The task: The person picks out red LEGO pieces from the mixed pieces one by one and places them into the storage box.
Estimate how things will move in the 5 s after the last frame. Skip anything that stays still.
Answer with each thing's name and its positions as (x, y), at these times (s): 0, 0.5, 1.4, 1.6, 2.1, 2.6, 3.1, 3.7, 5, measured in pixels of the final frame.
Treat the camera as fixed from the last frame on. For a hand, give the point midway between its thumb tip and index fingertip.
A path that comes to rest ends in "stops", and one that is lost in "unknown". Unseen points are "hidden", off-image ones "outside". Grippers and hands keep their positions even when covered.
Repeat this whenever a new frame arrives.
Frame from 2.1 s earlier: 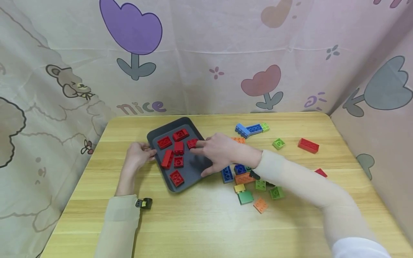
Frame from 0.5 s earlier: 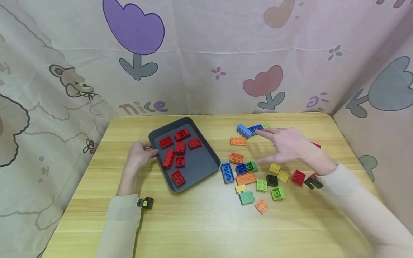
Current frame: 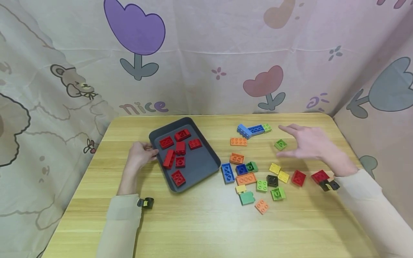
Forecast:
long red LEGO brick: (311, 145) (311, 145) (311, 145) (311, 145) (310, 146) (311, 146) (310, 146) (309, 143) (291, 135)
right hand: (275, 141) (293, 138) (305, 146) (306, 147) (308, 147) (308, 147) (309, 147) (306, 145) (287, 138)

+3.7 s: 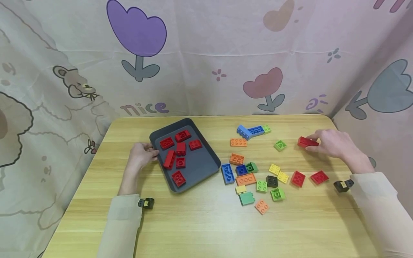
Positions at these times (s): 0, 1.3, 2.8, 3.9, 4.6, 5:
long red LEGO brick: (308, 143) (290, 135) (256, 135) (224, 142) (205, 144) (199, 149)
right hand: (306, 146) (287, 139) (252, 139) (220, 143) (201, 146) (196, 151)

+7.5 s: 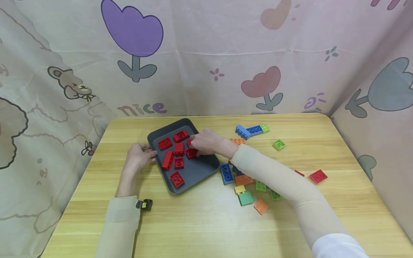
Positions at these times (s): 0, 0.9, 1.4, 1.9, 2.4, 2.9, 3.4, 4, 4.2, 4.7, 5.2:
right hand: (191, 154) (188, 150) (198, 146) (217, 142) (238, 141) (260, 145) (279, 156) (287, 172) (288, 175) (290, 180) (292, 180)

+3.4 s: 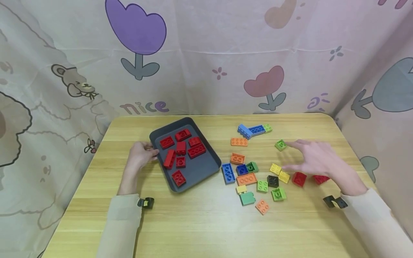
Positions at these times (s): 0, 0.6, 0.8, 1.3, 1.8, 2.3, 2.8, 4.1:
red LEGO brick: (299, 179) (299, 179) (299, 179) (299, 178) (300, 177) (301, 176) (300, 172) (276, 157)
right hand: (282, 157) (290, 173) (290, 176) (292, 181) (295, 180) (296, 179) (295, 176) (271, 161)

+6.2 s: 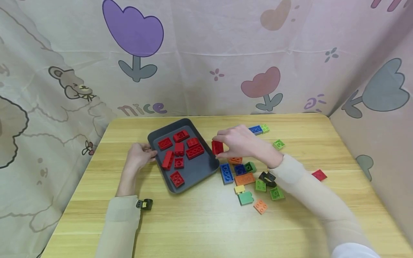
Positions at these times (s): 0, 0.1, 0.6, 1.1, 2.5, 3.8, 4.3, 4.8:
red LEGO brick: (217, 148) (215, 149) (205, 157) (196, 164) (191, 172) stops
right hand: (211, 151) (208, 153) (197, 161) (189, 167) (185, 176) (201, 167) (218, 164) (239, 159)

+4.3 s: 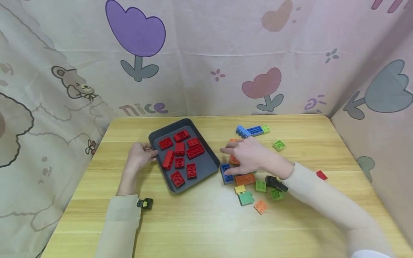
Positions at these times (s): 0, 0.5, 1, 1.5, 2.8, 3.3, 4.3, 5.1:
flat red LEGO brick: (321, 176) (321, 176) (321, 176) (321, 176) (321, 176) (318, 175) (318, 175) (310, 165)
right hand: (219, 164) (240, 159) (259, 156) (276, 156) (307, 168) (308, 175) (309, 178) (302, 169)

